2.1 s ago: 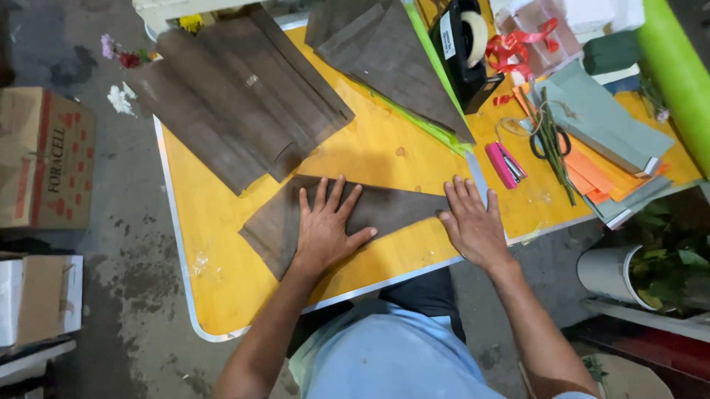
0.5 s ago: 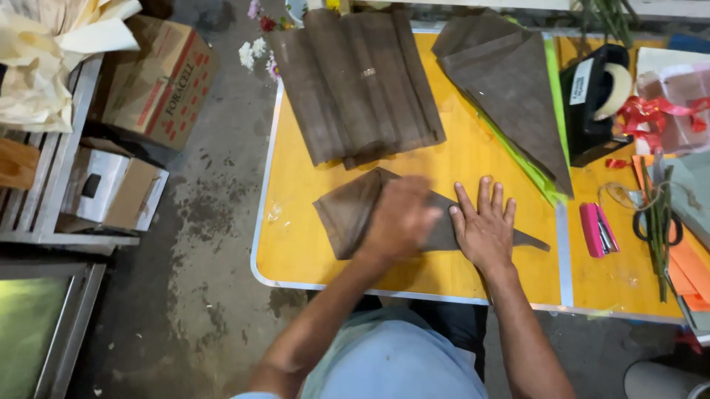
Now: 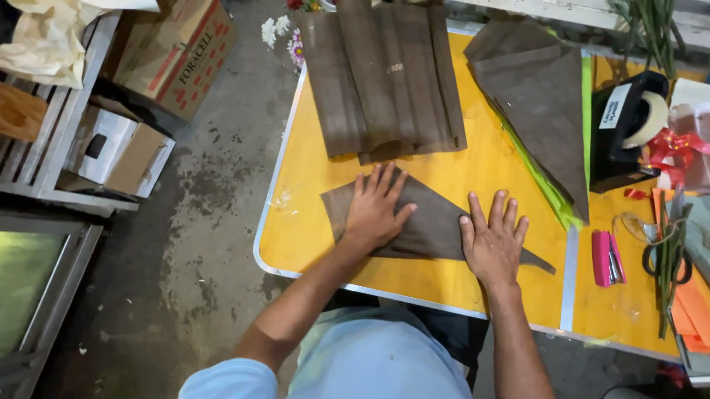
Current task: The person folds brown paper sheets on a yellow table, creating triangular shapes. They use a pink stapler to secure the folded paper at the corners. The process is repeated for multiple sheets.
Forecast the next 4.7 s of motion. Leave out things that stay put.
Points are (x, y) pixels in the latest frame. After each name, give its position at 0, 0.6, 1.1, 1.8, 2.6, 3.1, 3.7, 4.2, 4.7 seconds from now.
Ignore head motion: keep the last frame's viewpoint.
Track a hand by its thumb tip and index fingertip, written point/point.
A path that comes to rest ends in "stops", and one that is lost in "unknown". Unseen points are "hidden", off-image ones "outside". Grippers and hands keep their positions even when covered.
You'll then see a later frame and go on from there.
folded brown paper cone: (408, 222) (409, 220) (408, 220) (405, 221) (463, 238) (448, 229) (450, 241) (460, 239) (462, 238)
left hand: (417, 208)/(406, 171) (464, 240)/(458, 206) (405, 219)/(404, 199) (447, 231)/(437, 192) (470, 279)/(514, 238) (436, 265)/(435, 232) (420, 240)/(435, 208) (445, 263)/(452, 234) (435, 264)/(450, 233)
right hand: (463, 216)/(472, 194) (461, 217)/(471, 195) (459, 216)/(470, 194) (453, 221)/(471, 196) (466, 292)/(467, 272) (467, 260)/(470, 243) (474, 255)/(488, 230) (478, 255)/(485, 241) (425, 246)/(429, 219)

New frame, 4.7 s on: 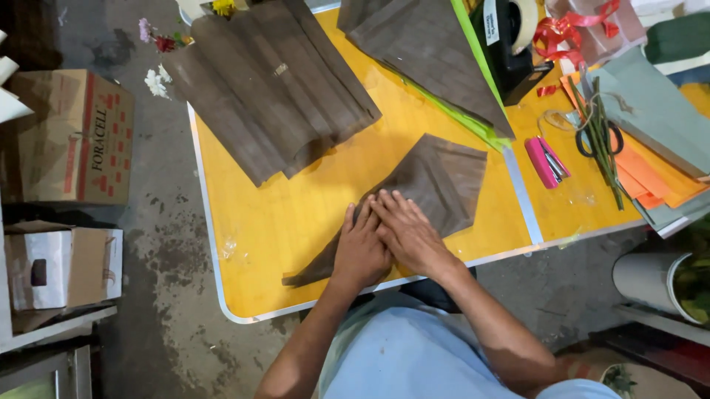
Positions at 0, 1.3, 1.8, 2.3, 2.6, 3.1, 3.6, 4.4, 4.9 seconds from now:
folded brown paper cone: (408, 205) (408, 208) (412, 205) (406, 205) (409, 206) (391, 255) (380, 279) (383, 265) (388, 259)
left hand: (396, 240)/(397, 206) (395, 227)/(395, 207) (409, 229)/(395, 192) (403, 228)/(391, 190) (395, 216)/(379, 185) (349, 296)/(322, 278) (350, 308)/(343, 301) (354, 239)/(352, 237) (357, 225)/(353, 219)
right hand: (378, 229)/(371, 201) (394, 213)/(392, 182) (454, 186)/(454, 162) (401, 216)/(394, 191) (401, 218)/(396, 193) (392, 267)/(380, 241) (387, 286)/(371, 264) (384, 279)/(371, 254) (386, 273)/(376, 246)

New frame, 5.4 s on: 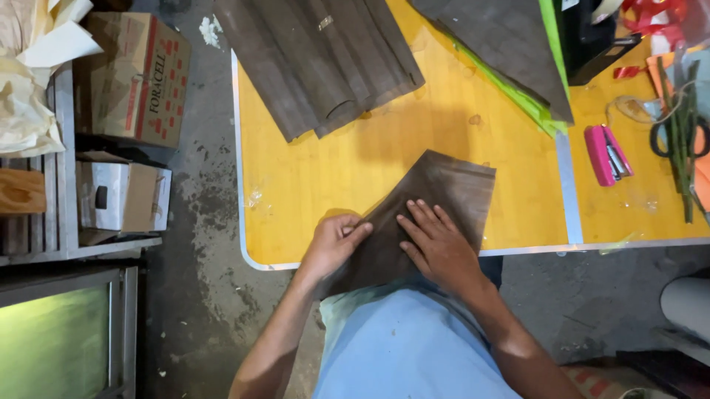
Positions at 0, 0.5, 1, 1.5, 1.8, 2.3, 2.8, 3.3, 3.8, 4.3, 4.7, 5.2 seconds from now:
folded brown paper cone: (405, 231) (414, 215) (410, 209) (411, 202) (409, 202) (397, 202) (398, 196) (405, 194) stops
pink stapler: (607, 154) (607, 154) (607, 154) (602, 141) (499, 159) (393, 143) (394, 142) (410, 140) (431, 166) (428, 162) (415, 136) (412, 133)
left hand: (370, 222)/(368, 221) (388, 192)/(389, 187) (400, 177)/(397, 176) (399, 169)/(398, 169) (402, 169)/(402, 165) (397, 163)/(401, 161) (396, 162)/(401, 158) (397, 158)/(399, 157) (402, 158)/(403, 151) stops
right hand: (400, 244)/(396, 216) (405, 236)/(405, 209) (440, 226)/(441, 203) (597, 155)/(617, 145) (491, 168)/(509, 144) (395, 176)/(386, 137) (398, 169)/(389, 129) (404, 156)/(407, 124) (425, 177)/(438, 147) (420, 176)/(437, 147) (403, 159)/(412, 118) (409, 160)/(407, 122)

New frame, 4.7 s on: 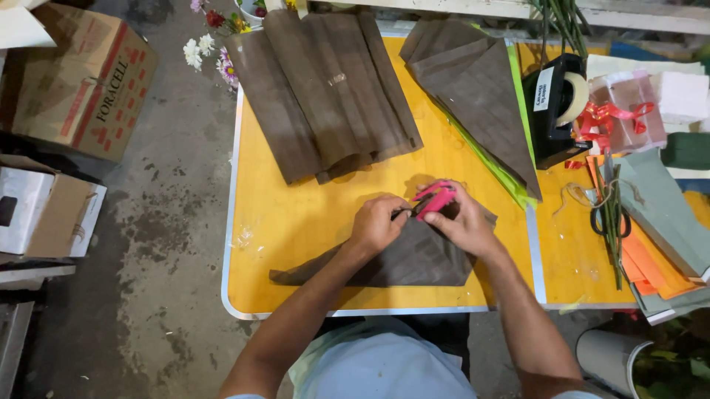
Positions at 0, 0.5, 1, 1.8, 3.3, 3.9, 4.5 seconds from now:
pink stapler: (434, 201) (428, 197) (446, 190) (434, 237) (414, 202) (463, 192) (575, 243)
left hand: (407, 213)/(411, 207) (406, 212)/(408, 206) (406, 218)/(409, 212) (405, 217)/(406, 210) (403, 214)/(404, 207) (388, 229)/(382, 221) (382, 261)/(387, 223)
right hand: (417, 218)/(427, 183) (419, 220)/(420, 185) (432, 206)/(438, 188) (427, 248)/(440, 218) (410, 219)/(404, 195) (448, 212)/(469, 179) (549, 208)/(563, 183)

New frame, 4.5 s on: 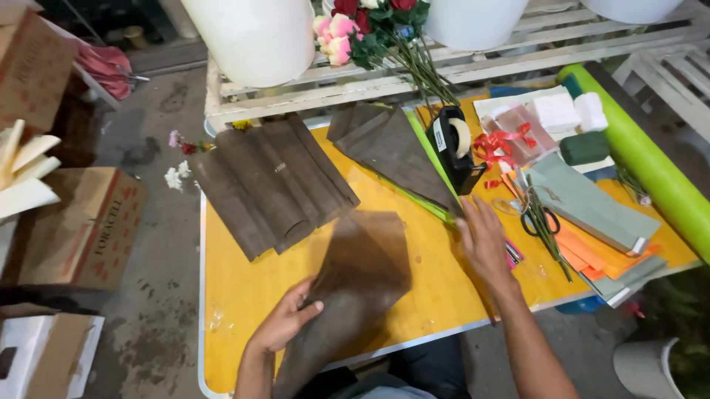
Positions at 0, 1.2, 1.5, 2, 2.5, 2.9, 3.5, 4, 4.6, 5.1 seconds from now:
folded brown paper cone: (353, 283) (400, 172) (402, 177) (400, 178) (400, 177) (401, 176) (407, 175) (412, 170) (403, 165) (403, 165)
brown rectangular paper sheet: (285, 177) (285, 177) (285, 177) (285, 177) (285, 177) (285, 177) (285, 177) (285, 177) (285, 177) (300, 177)
left hand: (325, 303)/(328, 269) (397, 171)/(363, 161) (422, 164)/(398, 141) (435, 161)/(417, 141) (433, 139)/(413, 128) (431, 129)/(410, 114) (414, 154)/(397, 133) (369, 299)/(350, 271) (300, 331)/(284, 308) (252, 328)/(240, 312)
right hand: (459, 222)/(462, 199) (423, 226)/(418, 208) (416, 231)/(416, 217) (412, 235)/(416, 228) (410, 239)/(415, 232) (411, 238)/(417, 231) (411, 235)/(419, 220) (420, 229)/(422, 212) (313, 245)/(288, 233) (334, 209)/(333, 214)

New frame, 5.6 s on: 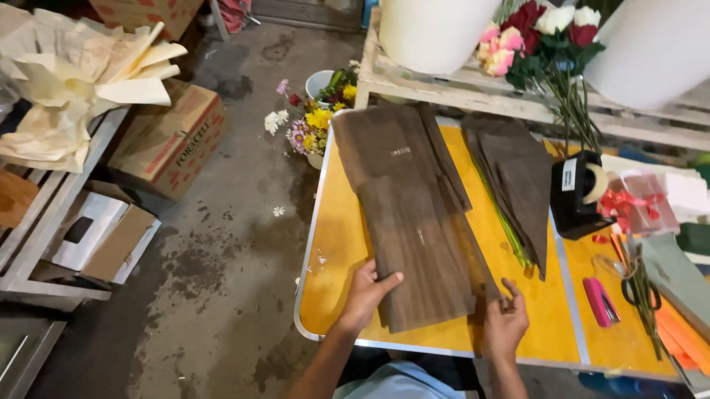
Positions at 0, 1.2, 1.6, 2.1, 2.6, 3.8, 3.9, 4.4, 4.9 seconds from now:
brown rectangular paper sheet: (422, 249) (415, 269) (423, 269) (429, 271) (434, 276) (439, 281) (446, 280) (460, 267) (426, 269)
left hand: (401, 274)/(394, 258) (439, 261)/(431, 237) (436, 268)/(422, 235) (433, 268)/(411, 235) (413, 264)/(411, 237) (405, 337)/(408, 331) (412, 319)/(407, 319) (423, 258)/(407, 261) (398, 319)/(393, 322)
right hand: (495, 296)/(505, 279) (444, 263)/(438, 239) (487, 270)/(493, 242) (467, 261)/(467, 242) (479, 265)/(479, 247) (498, 331)/(492, 312) (504, 330)/(496, 314) (537, 335)/(532, 320) (527, 319)/(514, 311)

